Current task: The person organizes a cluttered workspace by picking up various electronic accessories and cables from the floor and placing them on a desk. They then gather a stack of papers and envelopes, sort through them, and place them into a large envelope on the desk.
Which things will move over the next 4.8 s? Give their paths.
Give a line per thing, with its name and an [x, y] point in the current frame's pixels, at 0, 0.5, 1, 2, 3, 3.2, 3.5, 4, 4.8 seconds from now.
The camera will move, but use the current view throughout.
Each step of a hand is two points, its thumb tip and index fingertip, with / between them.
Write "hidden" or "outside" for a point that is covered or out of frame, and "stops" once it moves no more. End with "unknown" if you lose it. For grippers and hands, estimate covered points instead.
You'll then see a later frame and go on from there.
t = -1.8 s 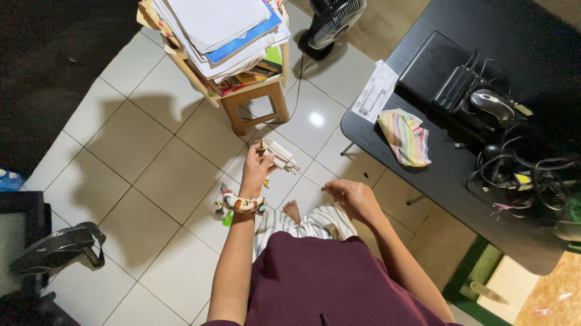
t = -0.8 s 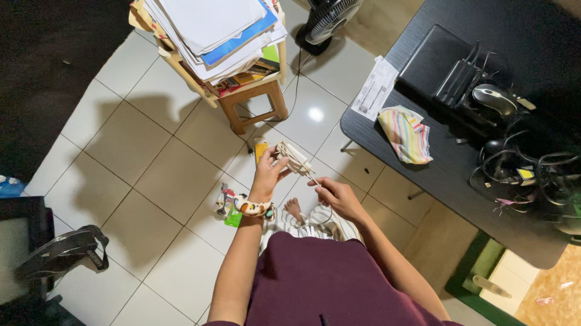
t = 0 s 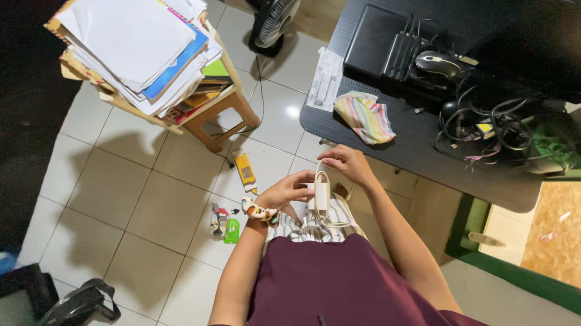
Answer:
white charger with cable: [319, 197] [370, 131] [415, 113] [453, 94] [468, 87] [484, 82] [492, 75] [486, 71] [486, 71]
left hand: [313, 191]/[322, 177] [378, 120]/[377, 108] [443, 97]/[434, 88] [484, 72]/[481, 58] [499, 59]/[487, 61] [508, 65]/[495, 52] [506, 67]/[504, 49] [495, 62]/[492, 44] [298, 192]/[285, 189]
right hand: [323, 162]/[321, 157] [401, 155]/[393, 150] [477, 125]/[478, 121] [506, 72]/[508, 66] [527, 56]/[534, 56] [528, 59]/[531, 59] [519, 55]/[521, 45] [532, 54]/[541, 34] [303, 158]/[295, 154]

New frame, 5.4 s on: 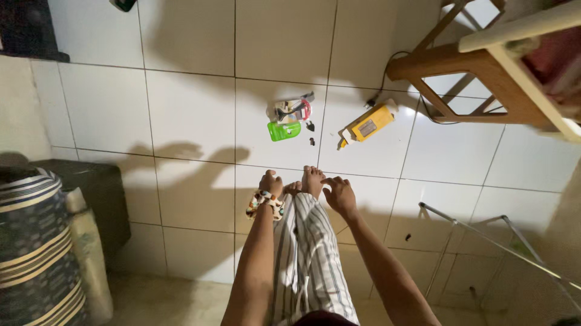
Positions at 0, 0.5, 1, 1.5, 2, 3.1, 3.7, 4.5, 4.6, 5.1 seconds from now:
green plastic pouch: [284, 130] [302, 128] [307, 147] [288, 147] [284, 149] hidden hidden hidden hidden hidden
clear blister pack with black adapter: [291, 110] [291, 110] [291, 110] [300, 115] [295, 141] [299, 145] [293, 145] [279, 191] [275, 191] [261, 184]
small black clip: [310, 126] [310, 126] [310, 126] [310, 126] [310, 126] [310, 126] [321, 136] [323, 205] [321, 202] [291, 171]
small black plastic piece: [312, 141] [312, 141] [312, 141] hidden hidden [334, 140] hidden hidden hidden hidden
left hand: [280, 171]/[274, 166] [289, 130]/[276, 123] [290, 138]/[283, 138] [276, 139]/[272, 136] [285, 147]/[284, 137] [285, 144]/[280, 138] [281, 146]/[276, 139] [270, 186]/[265, 178] [266, 188]/[261, 181] [257, 189]/[254, 187]
right hand: [325, 188]/[322, 182] [308, 130]/[316, 121] [304, 144]/[313, 144] [302, 118]/[295, 104] [296, 147]/[307, 131] [332, 140]/[336, 137] [323, 139]/[326, 133] [329, 196]/[324, 197] [327, 195]/[322, 197] [296, 174]/[298, 167]

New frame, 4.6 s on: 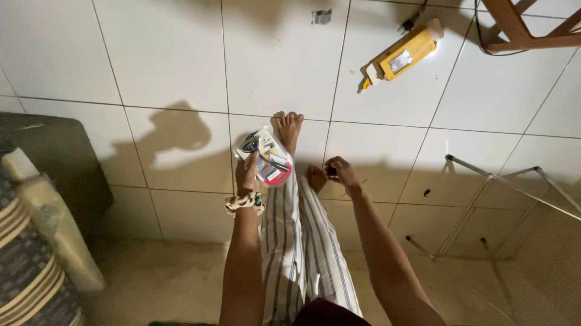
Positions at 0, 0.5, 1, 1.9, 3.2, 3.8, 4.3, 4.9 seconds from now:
clear blister pack with black adapter: [266, 156] [252, 156] [259, 148] [334, 215] outside outside outside outside
small black clip: [331, 169] [290, 132] [275, 117] hidden hidden hidden hidden hidden
left hand: [255, 153]/[249, 144] [244, 156]/[242, 153] [252, 148]/[249, 146] [345, 215]/[340, 201] outside outside outside outside
right hand: [331, 162]/[326, 164] [293, 137]/[295, 129] [284, 123]/[286, 120] [395, 251]/[389, 244] outside outside outside outside

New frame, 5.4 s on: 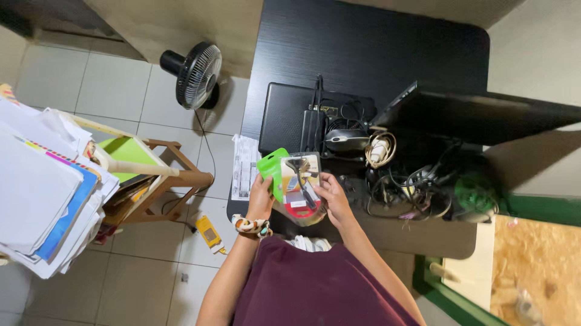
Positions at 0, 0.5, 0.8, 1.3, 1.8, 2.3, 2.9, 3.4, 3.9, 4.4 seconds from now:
green plastic pouch: [274, 169] [287, 144] [290, 141] [300, 133] stops
clear blister pack with black adapter: [301, 187] [318, 177] [317, 180] [295, 147] [282, 133] [290, 133] [278, 122] [287, 132] [290, 134] [295, 142]
left hand: [269, 178]/[272, 168] [276, 133]/[271, 126] [280, 135]/[273, 117] [260, 124]/[264, 123] [255, 124]/[262, 124] [274, 138]/[276, 132] [272, 129]/[260, 111] [268, 146]/[266, 118] [272, 145]/[268, 122] [256, 157]/[243, 134]
right hand: [316, 187]/[316, 177] [326, 173]/[328, 163] [322, 169]/[326, 160] [292, 139]/[300, 128] [288, 135]/[280, 127] [288, 146]/[295, 135] [286, 144]/[291, 133] [292, 138]/[300, 129] [288, 143]/[301, 134] [279, 155]/[291, 140]

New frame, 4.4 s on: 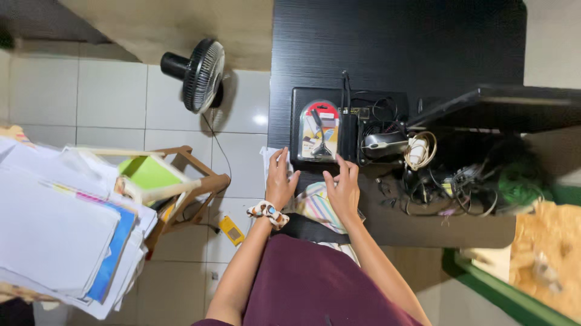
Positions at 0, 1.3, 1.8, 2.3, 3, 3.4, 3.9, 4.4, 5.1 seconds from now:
yellow cardboard box: [231, 230] [231, 230] [214, 219] [225, 230] [210, 301] [202, 284] [223, 255] [227, 253] [184, 293]
small yellow cardboard flap: hidden outside outside outside outside outside outside [225, 227] [185, 284]
left hand: [297, 173]/[285, 149] [215, 309]/[205, 306] [207, 244]/[198, 242] [226, 244]/[226, 245] [181, 319]/[181, 316] [184, 292]/[173, 300] [210, 259]/[201, 265] [215, 258]/[207, 264] [167, 306]/[162, 311]
right hand: [325, 174]/[338, 156] [228, 278]/[227, 273] [218, 232]/[222, 223] [219, 247]/[218, 245] [203, 310]/[205, 299] [198, 288]/[203, 281] [221, 234]/[220, 228] [228, 230]/[227, 226] [181, 296]/[180, 290]

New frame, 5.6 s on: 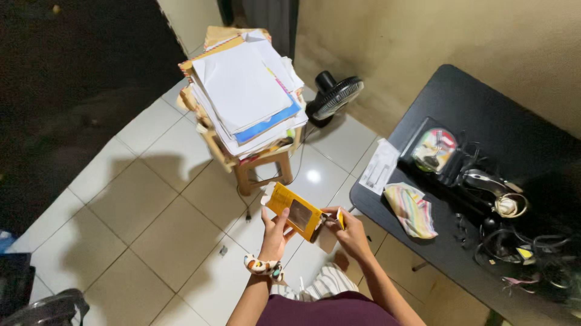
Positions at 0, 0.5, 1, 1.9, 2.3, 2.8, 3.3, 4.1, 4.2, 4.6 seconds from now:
yellow cardboard box: [294, 211] [358, 173] [407, 159] [411, 137] [415, 135] [421, 134] [417, 134] [419, 131] stops
small yellow cardboard flap: [340, 218] [411, 196] [453, 182] [454, 162] [456, 163] [459, 162] [457, 160] [461, 163] [457, 163] [461, 159]
left hand: [286, 211]/[268, 205] [366, 171]/[333, 166] [411, 154]/[371, 156] [418, 136]/[374, 138] [423, 136]/[379, 131] [430, 137]/[387, 128] [429, 140]/[386, 128] [433, 137]/[392, 120] [430, 136]/[390, 121] [428, 139]/[393, 120]
right hand: [329, 222]/[324, 210] [392, 197]/[397, 184] [440, 183]/[451, 168] [440, 159]/[452, 155] [441, 161]/[449, 159] [452, 165]/[457, 156] [449, 159]/[453, 152] [444, 156]/[452, 156] [441, 160]/[446, 156] [441, 159]/[448, 159]

